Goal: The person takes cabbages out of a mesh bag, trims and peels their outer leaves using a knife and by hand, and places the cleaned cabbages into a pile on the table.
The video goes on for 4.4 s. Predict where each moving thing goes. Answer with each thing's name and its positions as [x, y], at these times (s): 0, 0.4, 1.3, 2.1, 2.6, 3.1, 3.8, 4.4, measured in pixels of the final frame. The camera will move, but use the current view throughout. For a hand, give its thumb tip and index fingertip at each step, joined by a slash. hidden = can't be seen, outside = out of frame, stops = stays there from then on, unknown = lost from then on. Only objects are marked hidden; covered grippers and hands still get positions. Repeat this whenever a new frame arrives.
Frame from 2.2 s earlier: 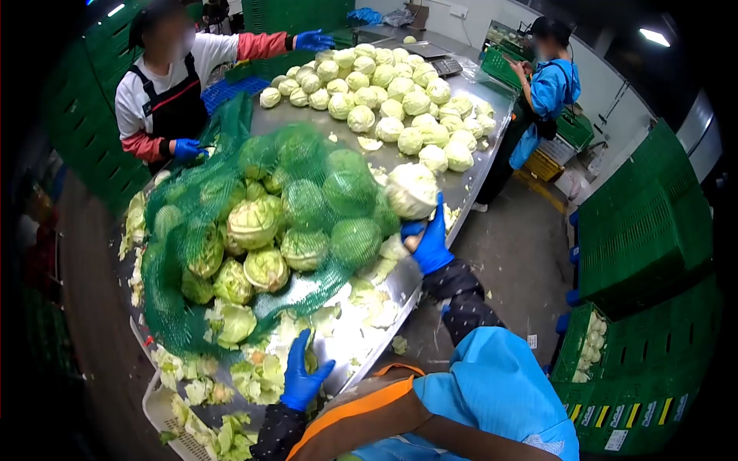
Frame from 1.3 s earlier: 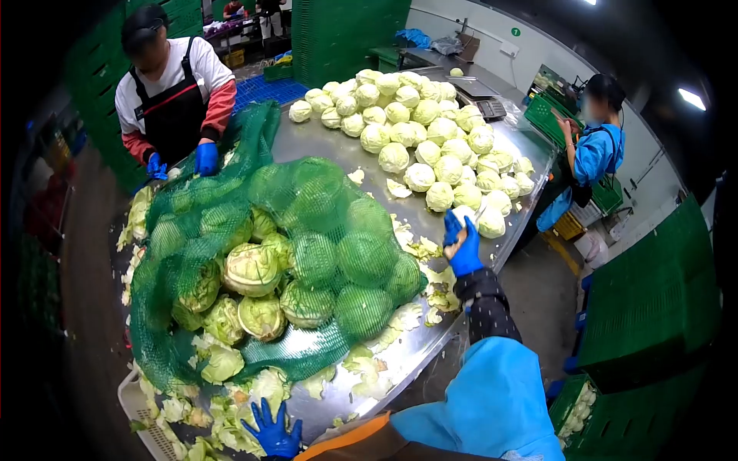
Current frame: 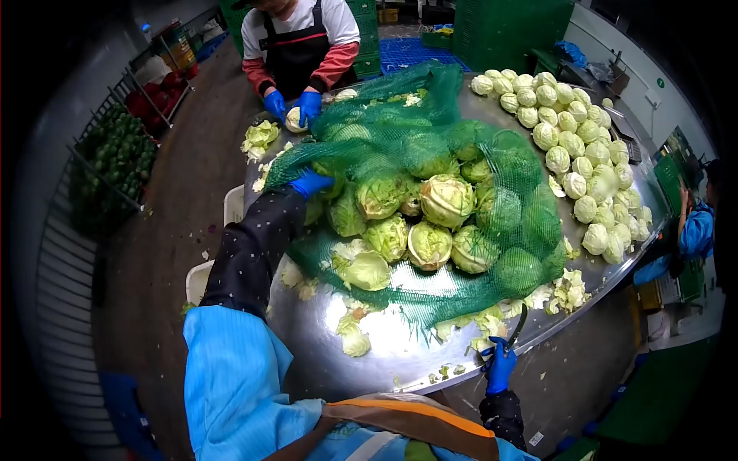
curved knife: [512, 334] [516, 332] [392, 360] [380, 358] [386, 347] [402, 334] [399, 338] [411, 357]
round green cabbage: [326, 180] [348, 220] [364, 364] [362, 366] [366, 371] [371, 361] [358, 366] [368, 365]
left hand: [340, 186]/[323, 155] [344, 199]/[338, 192] [377, 385]/[345, 347] [380, 384]/[344, 352] [374, 386]/[345, 352] [337, 362]/[314, 340] [362, 381]/[338, 344] [382, 383]/[349, 346]
right hand: [498, 344]/[491, 339] [499, 343]/[492, 340] [395, 367]/[393, 355] [400, 369]/[401, 364] [375, 375]/[384, 351] [388, 359]/[397, 345] [393, 362]/[399, 361] [401, 366]/[411, 338]

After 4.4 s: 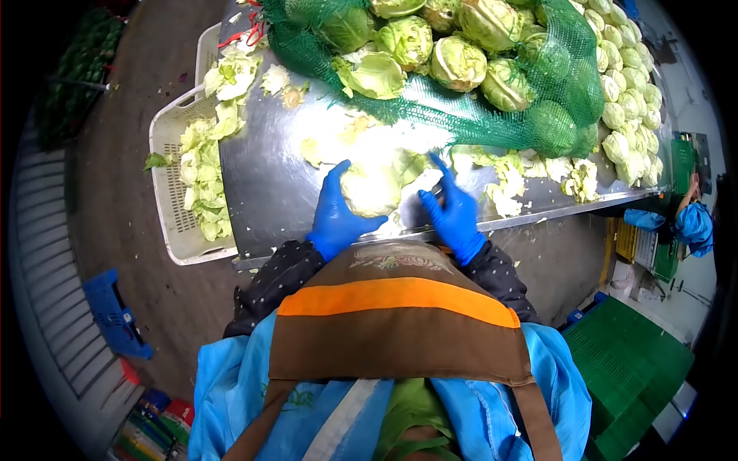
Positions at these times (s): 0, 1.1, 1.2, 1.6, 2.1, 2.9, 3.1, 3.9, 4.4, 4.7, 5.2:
curved knife: [431, 184] [418, 150] [416, 162] [439, 171] [402, 177] [451, 129] [440, 160] [390, 175] [387, 176] [408, 170] [582, 159]
round green cabbage: [371, 189] [371, 187] [368, 186] [375, 192] [393, 186] [375, 201] [387, 198] [368, 208] [372, 211] [385, 183] [386, 175]
left hand: [389, 216]/[348, 160] [390, 217]/[347, 168] [385, 216]/[343, 168] [385, 227]/[361, 155] [408, 211]/[368, 161] [366, 238]/[325, 187] [384, 233]/[377, 168] [304, 199]/[313, 203] [372, 242]/[364, 179] [393, 213]/[370, 156] [402, 204]/[377, 141]
right hand: [417, 194]/[434, 159] [403, 186]/[413, 179] [411, 179]/[420, 181] [421, 178]/[433, 161] [416, 194]/[423, 175] [423, 153]/[433, 133] [415, 190]/[426, 164] [377, 219]/[381, 178] [377, 222]/[381, 182] [385, 194]/[389, 154] [594, 130]/[595, 112]

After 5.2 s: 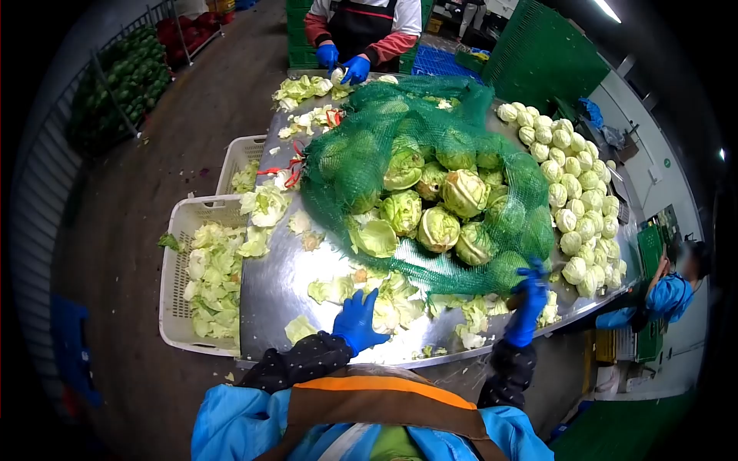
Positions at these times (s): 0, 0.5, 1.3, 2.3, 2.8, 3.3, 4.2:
curved knife: [521, 293] [391, 314] [389, 300] [399, 297] [381, 296] [420, 297] [404, 272]
round green cabbage: [378, 315] [371, 319] [369, 317] [356, 322] [363, 326] [337, 329] [345, 334]
left hand: [388, 337]/[374, 290] [379, 337]/[364, 295] [382, 336]/[351, 293] [368, 342]/[342, 302] [366, 348]/[359, 299] [349, 354]/[326, 306] [335, 323]/[354, 310]
right hand: [529, 271]/[532, 257] [383, 317]/[384, 311] [391, 311]/[388, 308] [399, 312]/[409, 309] [390, 312]/[394, 308] [418, 306]/[421, 305] [407, 293]/[419, 274]

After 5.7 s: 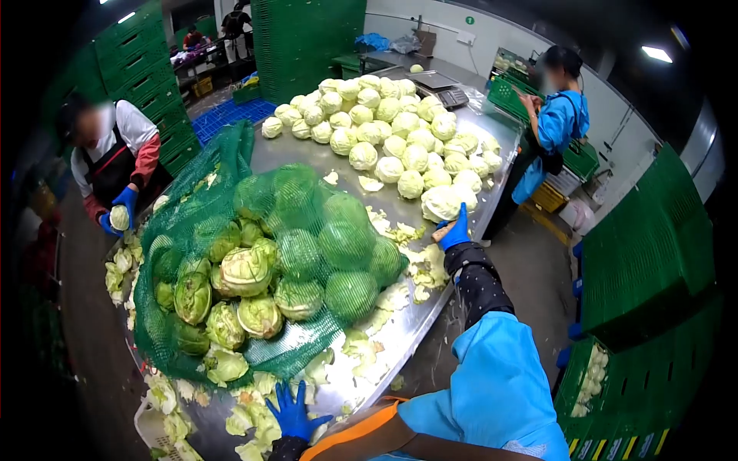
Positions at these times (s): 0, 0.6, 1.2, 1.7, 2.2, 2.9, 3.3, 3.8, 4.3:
curved knife: [444, 229] [450, 205] [403, 342] [390, 353] [235, 348] [288, 370] [261, 343] [249, 385] [286, 411]
round green cabbage: [447, 203] [436, 203] stops
oval green cabbage: [226, 325] [226, 325] [226, 325] [223, 330] [217, 360] [221, 346] [227, 360] [220, 376] [238, 416]
large cupped cabbage leaf: [226, 364] [226, 364] hidden hidden [240, 381] [207, 372] [235, 383] [196, 417] hidden
bunch of peeled cabbage leaves: [263, 417] [236, 423] hidden hidden hidden hidden hidden hidden hidden
left hand: [335, 418]/[301, 383] [276, 429]/[255, 412] [246, 340]/[226, 321] [238, 338]/[200, 323] [286, 418]/[271, 400] [244, 352]/[212, 329] [282, 409]/[262, 384] [225, 412]/[209, 409] [260, 425]/[222, 401]
right hand: [460, 203]/[442, 200] [445, 193]/[431, 194] [391, 341]/[379, 339] [378, 364]/[370, 362] [236, 364]/[230, 341] [289, 395]/[285, 393] [262, 366]/[257, 348] [249, 395]/[239, 380] [290, 416]/[281, 408]

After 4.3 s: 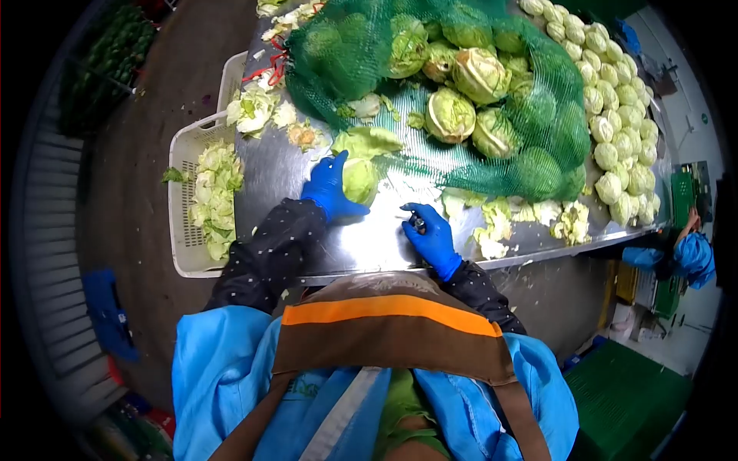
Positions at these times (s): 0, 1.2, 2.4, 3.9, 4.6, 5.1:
curved knife: [409, 214] [392, 224] [404, 224] [387, 196] [409, 188] [412, 190]
oval green cabbage: [357, 180] [382, 212] [380, 228] [379, 204] [377, 202] [383, 216]
left hand: [366, 206]/[342, 153] [385, 238]/[362, 192] [387, 258]/[372, 203] [389, 229]/[364, 172] [385, 231]/[359, 176] [378, 240]/[354, 201]
right hand: [408, 222]/[407, 207] [413, 246]/[414, 239] [397, 231]/[397, 214] [398, 209]/[405, 185] [406, 193]/[408, 181] [391, 221]/[404, 189]

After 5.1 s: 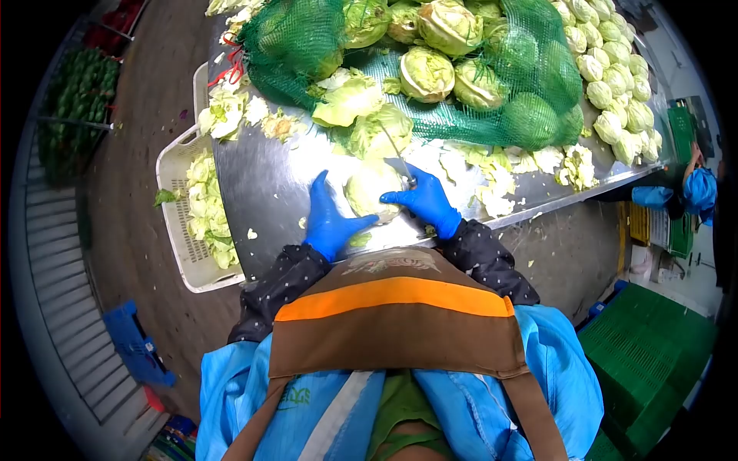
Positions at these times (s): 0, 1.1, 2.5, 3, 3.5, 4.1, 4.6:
curved knife: [399, 158] [408, 179] [378, 185] [383, 186] [392, 181] [369, 188] [362, 177]
oval green cabbage: [372, 191] [383, 183] [356, 203] [359, 212] [360, 209] [355, 187] [357, 184]
left hand: [372, 218]/[341, 182] [398, 209]/[365, 159] [320, 204]/[320, 203] [342, 210]/[343, 184] [319, 174]/[298, 143] [378, 207]/[329, 162] [378, 197]/[331, 166]
right hand: [382, 195]/[390, 159] [412, 175]/[410, 165] [367, 228]/[382, 169] [371, 239]/[379, 175] [377, 233]/[385, 173] [384, 210]/[386, 171] [375, 193]/[385, 165]

